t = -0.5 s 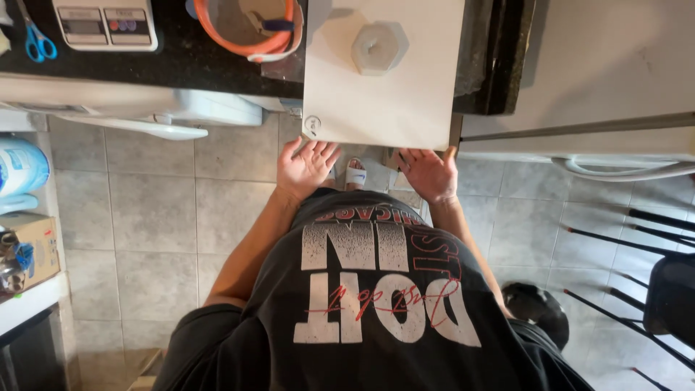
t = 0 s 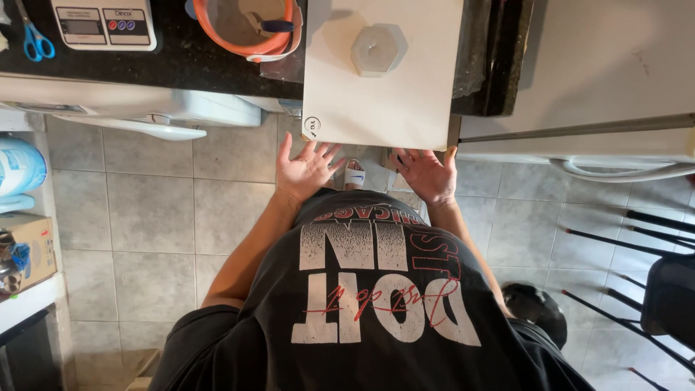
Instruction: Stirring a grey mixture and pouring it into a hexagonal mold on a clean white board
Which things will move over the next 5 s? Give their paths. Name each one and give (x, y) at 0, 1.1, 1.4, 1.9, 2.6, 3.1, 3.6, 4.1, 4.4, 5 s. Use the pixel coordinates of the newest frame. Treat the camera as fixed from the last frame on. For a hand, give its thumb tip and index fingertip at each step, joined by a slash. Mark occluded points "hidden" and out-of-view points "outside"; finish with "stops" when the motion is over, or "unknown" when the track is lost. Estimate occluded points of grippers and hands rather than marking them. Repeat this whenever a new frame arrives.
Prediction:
white rectangular board: (381, 67) (388, 65) (386, 63) (386, 66) (389, 54) (389, 63) (391, 55) (391, 59) (391, 67) (392, 59)
left hand: (285, 135)/(315, 131) (317, 138)/(336, 126) (311, 136)/(333, 128) (313, 136)/(331, 136) (319, 140)/(329, 138) (319, 137)/(330, 132) (324, 133)/(336, 130) (323, 134)/(341, 125) (321, 136)/(336, 130) (351, 153)/(360, 143)
right hand: (460, 148)/(423, 144) (439, 141)/(399, 137) (449, 143)/(408, 136) (442, 140)/(408, 136) (442, 141)/(411, 137) (435, 143)/(408, 135) (439, 140)/(403, 133) (437, 142)/(401, 131) (433, 148)/(403, 134) (388, 163)/(383, 139)

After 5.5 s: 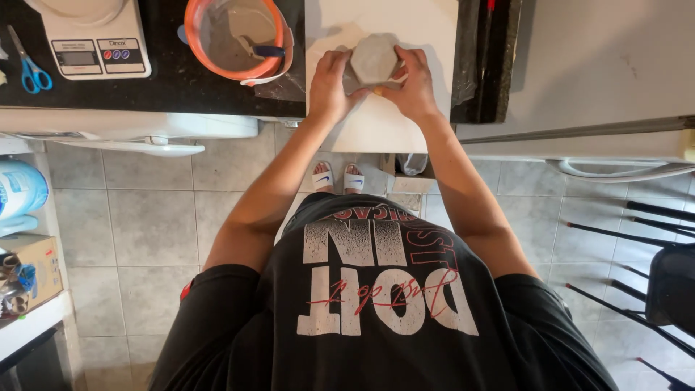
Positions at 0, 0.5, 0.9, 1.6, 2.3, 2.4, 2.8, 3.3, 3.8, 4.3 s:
left hand: (371, 91)/(352, 51) (371, 84)/(357, 50) (369, 81)/(351, 36) (272, 142)/(310, 140) (277, 143)/(306, 142) (274, 143)/(309, 139) (276, 142)/(307, 139) (280, 143)/(308, 147) (295, 141)/(328, 136) (338, 171)/(348, 166)
right hand: (375, 89)/(397, 48) (376, 84)/(392, 53) (378, 81)/(402, 41) (434, 151)/(399, 146) (438, 144)/(400, 137) (446, 151)/(405, 141) (435, 148)/(400, 140) (445, 149)/(405, 139) (423, 151)/(388, 144) (378, 182)/(372, 161)

